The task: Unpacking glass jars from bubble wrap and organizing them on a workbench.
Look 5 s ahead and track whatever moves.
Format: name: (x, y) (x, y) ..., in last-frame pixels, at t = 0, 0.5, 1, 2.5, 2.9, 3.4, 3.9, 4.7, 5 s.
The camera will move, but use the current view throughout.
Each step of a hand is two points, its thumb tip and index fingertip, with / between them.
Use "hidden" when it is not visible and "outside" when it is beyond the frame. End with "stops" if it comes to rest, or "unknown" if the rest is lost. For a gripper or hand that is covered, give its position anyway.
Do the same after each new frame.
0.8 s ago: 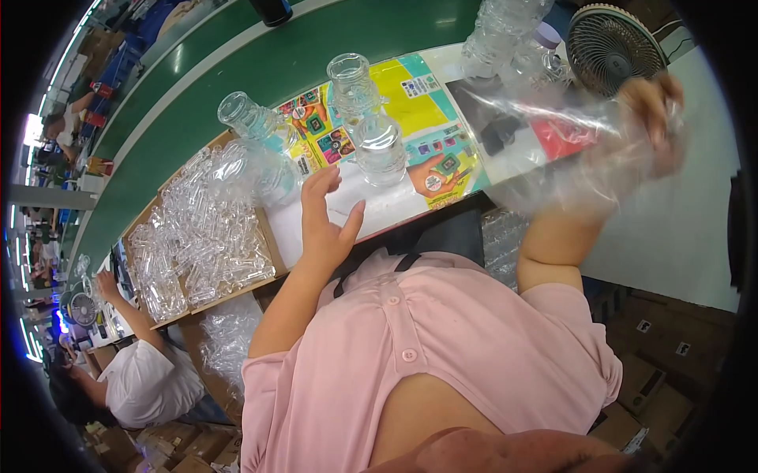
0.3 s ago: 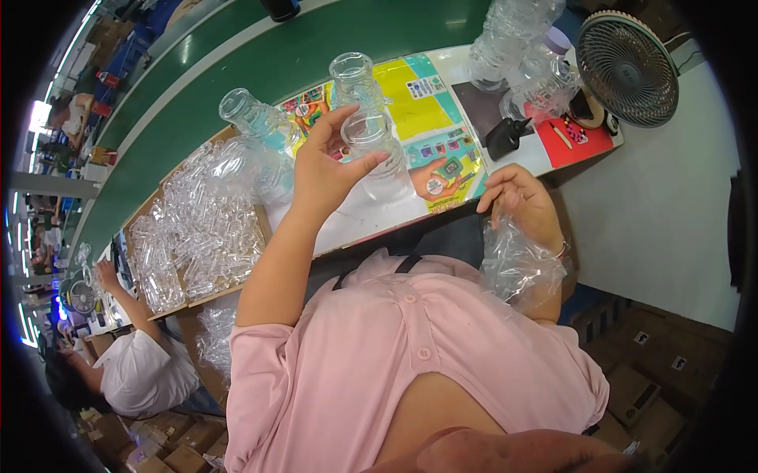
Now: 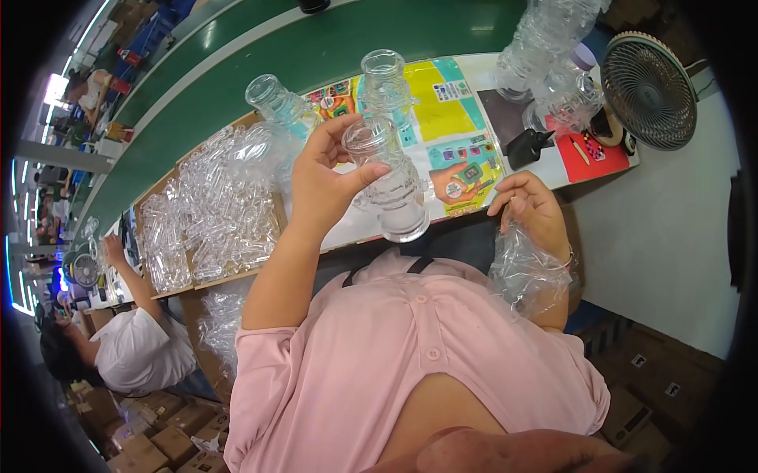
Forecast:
clear ribbed glass jar: (386, 177) (363, 188) hidden (379, 169) (379, 169) (387, 169) (381, 158) (408, 189) (389, 200)
clear ribbed glass jar: (268, 156) (268, 156) (268, 156) (268, 156) (268, 156) (268, 156) (268, 156) (314, 228) (310, 230)
clear plastic wrapping bag: (527, 270) (389, 242) (249, 286) hidden hidden hidden hidden hidden hidden
clear plastic wrapping bag: (256, 153) (256, 153) (149, 220) hidden hidden hidden hidden hidden hidden
left hand: (388, 167)/(358, 117) (380, 197)/(339, 143) (286, 286)/(211, 284) (324, 314)/(315, 302) (305, 330)/(294, 316) (275, 344)/(270, 335) (218, 328)/(221, 325) (314, 239)/(254, 172) (320, 239)/(258, 180)
right hand: (518, 198)/(501, 187) (294, 176)/(284, 128) (205, 200)/(178, 198) (426, 182)/(448, 134) (430, 134)/(426, 106) (389, 203)/(389, 131) (374, 190)/(381, 143) (408, 221)/(395, 170) (386, 237)/(378, 180)

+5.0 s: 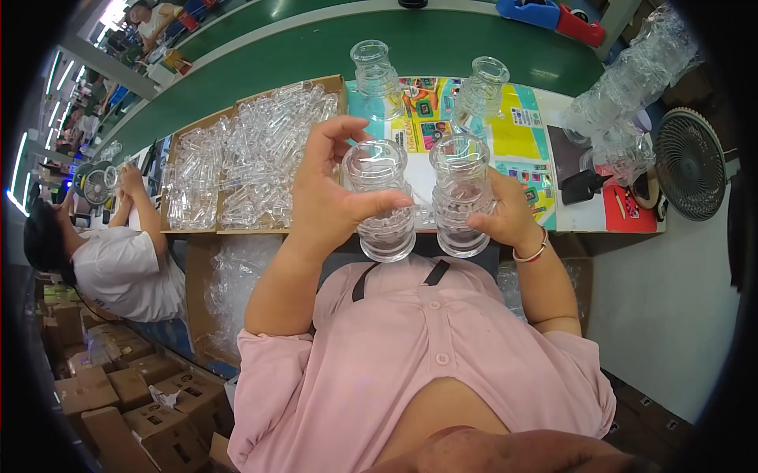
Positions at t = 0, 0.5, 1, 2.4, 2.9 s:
clear ribbed glass jar: (461, 194) (451, 200) (457, 183) (483, 152) (483, 152)
clear ribbed glass jar: (379, 199) (379, 181) (369, 158) (421, 123) (421, 123)
small black bottle: (583, 186) (583, 186) (583, 186) (595, 183) (617, 191)
left hand: (409, 202)/(359, 125) (398, 211)/(362, 134) (382, 170)/(353, 114) (205, 188)/(198, 181) (209, 186)/(200, 182)
right hand: (464, 222)/(459, 171) (446, 224)/(453, 164) (448, 192)/(455, 142) (577, 179)/(585, 179) (598, 191)/(599, 181)

